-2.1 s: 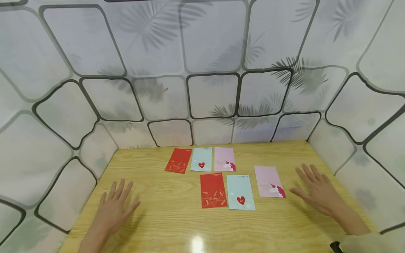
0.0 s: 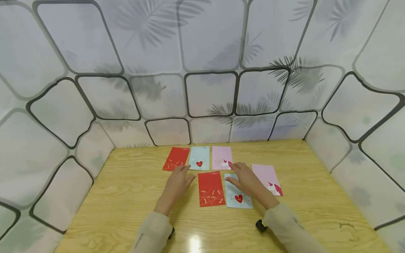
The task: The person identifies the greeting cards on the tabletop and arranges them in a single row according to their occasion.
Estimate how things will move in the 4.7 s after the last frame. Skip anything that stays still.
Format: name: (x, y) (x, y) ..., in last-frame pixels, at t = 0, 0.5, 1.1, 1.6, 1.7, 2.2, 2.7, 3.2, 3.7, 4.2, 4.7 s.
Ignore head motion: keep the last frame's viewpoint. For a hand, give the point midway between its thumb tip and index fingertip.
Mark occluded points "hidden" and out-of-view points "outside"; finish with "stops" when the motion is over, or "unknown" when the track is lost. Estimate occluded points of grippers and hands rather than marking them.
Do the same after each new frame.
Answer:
red greeting card with gold pattern: (211, 189) (211, 189) (211, 189) (212, 189) (212, 189) (210, 189) (205, 185) (194, 183) (178, 189) (159, 197) (145, 208)
left hand: (193, 171) (197, 171) (200, 176) (201, 178) (201, 177) (200, 175) (197, 169) (188, 164) (172, 166) (154, 174) (142, 185)
right hand: (228, 172) (221, 171) (217, 175) (216, 177) (216, 176) (217, 175) (213, 171) (206, 168) (191, 171) (174, 177) (160, 188)

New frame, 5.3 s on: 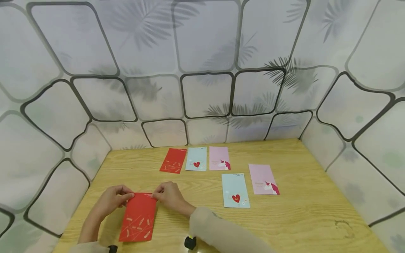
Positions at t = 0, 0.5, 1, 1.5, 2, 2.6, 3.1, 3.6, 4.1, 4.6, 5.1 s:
red greeting card with gold pattern: (139, 217) (141, 219) (143, 218) (140, 219) (135, 215) (136, 220) (132, 206) stops
left hand: (134, 194) (134, 197) (133, 200) (133, 202) (130, 202) (129, 201) (125, 187) (140, 167) (150, 157) (157, 155) (163, 158)
right hand: (152, 196) (152, 199) (152, 200) (152, 201) (150, 201) (150, 201) (155, 189) (175, 167) (188, 153) stops

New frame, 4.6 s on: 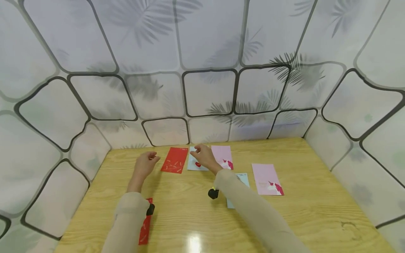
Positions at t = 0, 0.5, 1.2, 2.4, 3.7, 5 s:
red greeting card with gold pattern: (175, 160) (175, 160) (176, 161) (176, 161) (181, 151) (175, 187)
left hand: (158, 155) (164, 158) (167, 164) (167, 167) (172, 143) (165, 165)
right hand: (193, 150) (191, 151) (187, 151) (186, 149) (193, 135) (186, 165)

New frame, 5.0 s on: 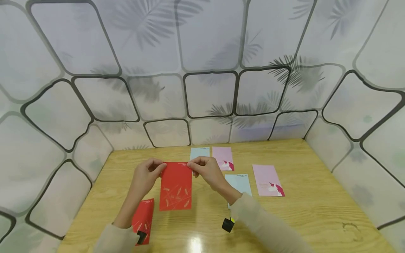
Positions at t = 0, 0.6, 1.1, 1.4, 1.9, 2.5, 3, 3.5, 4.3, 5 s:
red greeting card with gold pattern: (176, 186) (173, 204) (170, 214) (170, 215) stops
left hand: (166, 165) (163, 182) (161, 191) (161, 194) (161, 195) (160, 197) (160, 198) (159, 198) (158, 197) (157, 183)
right hand: (187, 165) (183, 181) (180, 190) (180, 193) (180, 195) (180, 196) (179, 197) (179, 197) (178, 196) (197, 181)

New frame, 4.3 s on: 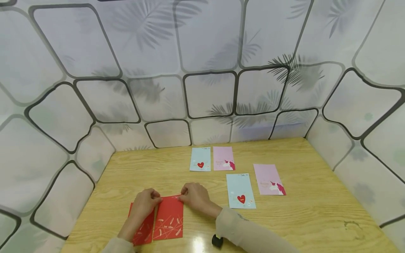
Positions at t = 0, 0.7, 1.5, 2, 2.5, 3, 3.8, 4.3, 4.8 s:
left hand: (160, 197) (158, 183) (176, 173) (190, 168) (205, 168) (214, 167) (225, 170) (226, 176) (227, 179)
right hand: (180, 196) (198, 181) (229, 171) (243, 168) (253, 167) (255, 168) (250, 171) (248, 177) (246, 179)

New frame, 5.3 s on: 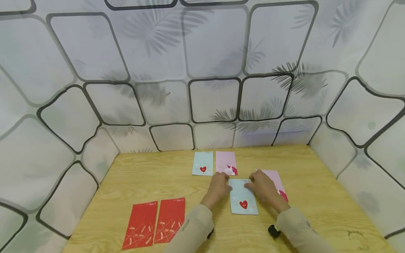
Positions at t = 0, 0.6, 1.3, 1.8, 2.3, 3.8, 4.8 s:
light blue card with red heart: (243, 196) (244, 198) (240, 197) (225, 197) (215, 202) (202, 214) (200, 215)
left hand: (230, 183) (229, 181) (227, 176) (214, 174) (204, 179) (192, 193) (190, 196)
right hand: (247, 183) (248, 181) (247, 178) (234, 176) (223, 181) (210, 194) (208, 197)

